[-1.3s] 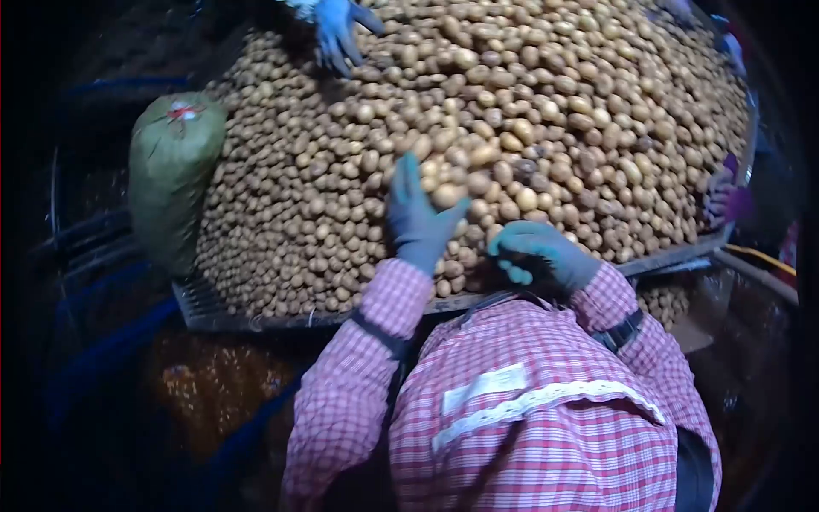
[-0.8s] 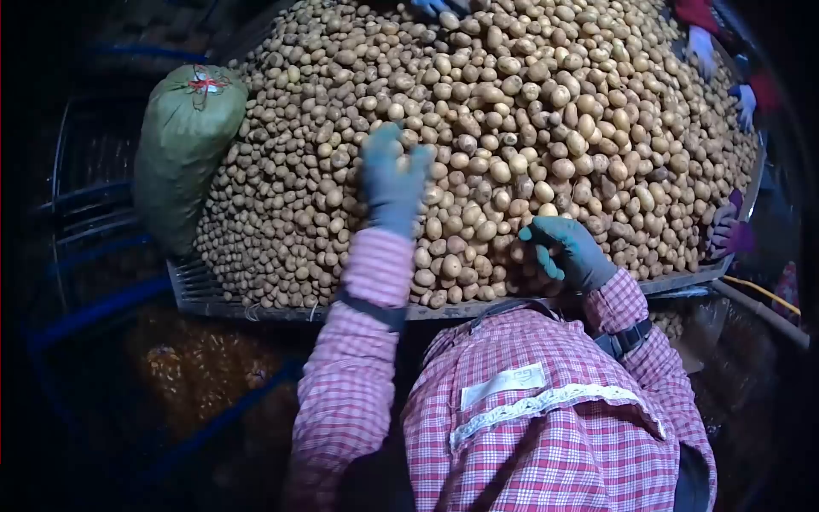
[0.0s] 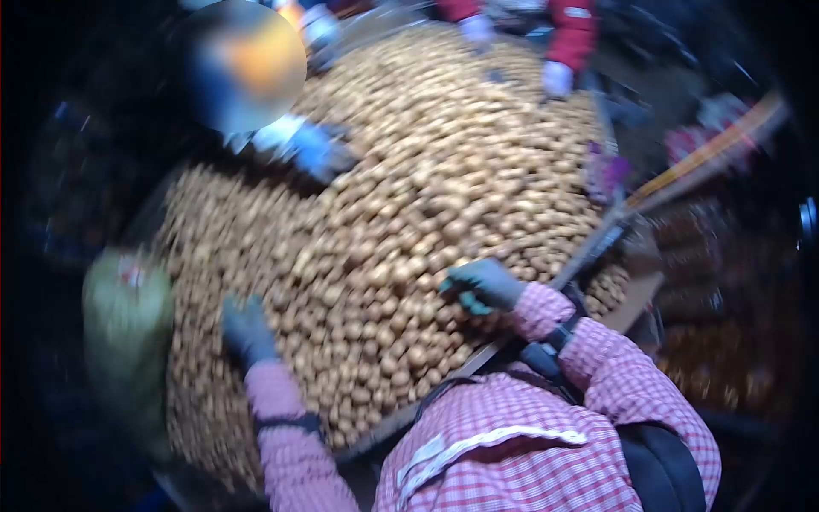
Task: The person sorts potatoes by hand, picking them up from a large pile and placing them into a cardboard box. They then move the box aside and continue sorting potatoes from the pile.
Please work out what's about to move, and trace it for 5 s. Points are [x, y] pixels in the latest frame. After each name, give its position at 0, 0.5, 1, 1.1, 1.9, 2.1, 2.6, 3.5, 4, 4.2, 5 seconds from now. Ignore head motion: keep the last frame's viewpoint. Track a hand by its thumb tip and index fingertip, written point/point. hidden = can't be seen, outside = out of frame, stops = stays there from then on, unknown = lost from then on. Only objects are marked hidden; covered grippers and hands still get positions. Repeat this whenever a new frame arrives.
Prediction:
handful of potatoes: [462, 293] [462, 283] [602, 287] [635, 308] hidden hidden hidden hidden hidden hidden hidden
left hand: [252, 296]/[235, 294] [375, 232]/[347, 215] [401, 248]/[371, 226] [403, 247]/[370, 226] [409, 255]/[370, 230] [452, 279]/[412, 234] [480, 215]/[454, 163] [478, 148]/[456, 120] [416, 218]/[395, 198] stops
right hand: [451, 272]/[449, 293] [448, 264]/[447, 281] [600, 280]/[594, 278] [645, 292]/[633, 297] [599, 267]/[591, 246] [531, 272]/[540, 234] [491, 207]/[507, 173] [487, 132]/[483, 132] [501, 119]/[496, 110] [553, 147]/[559, 125] [513, 103]/[522, 95]

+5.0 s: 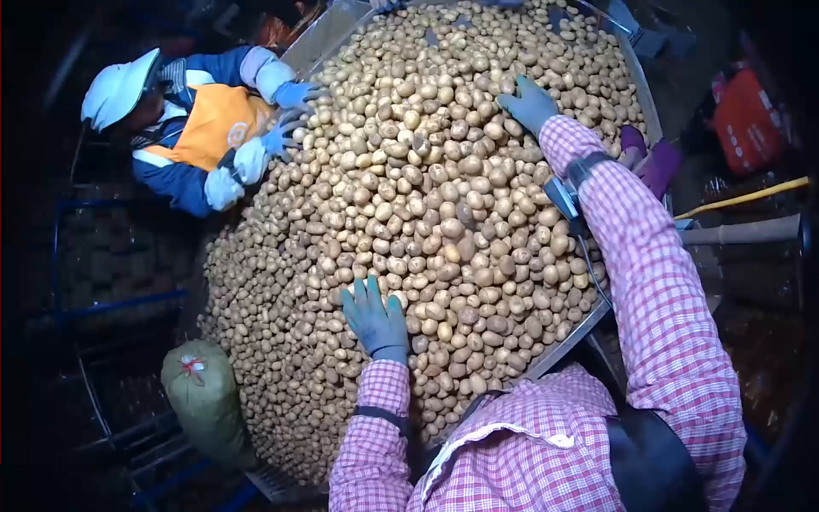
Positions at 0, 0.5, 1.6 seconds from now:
right hand: [498, 101]/[511, 80] [403, 147]/[404, 134] [458, 133]/[460, 123]

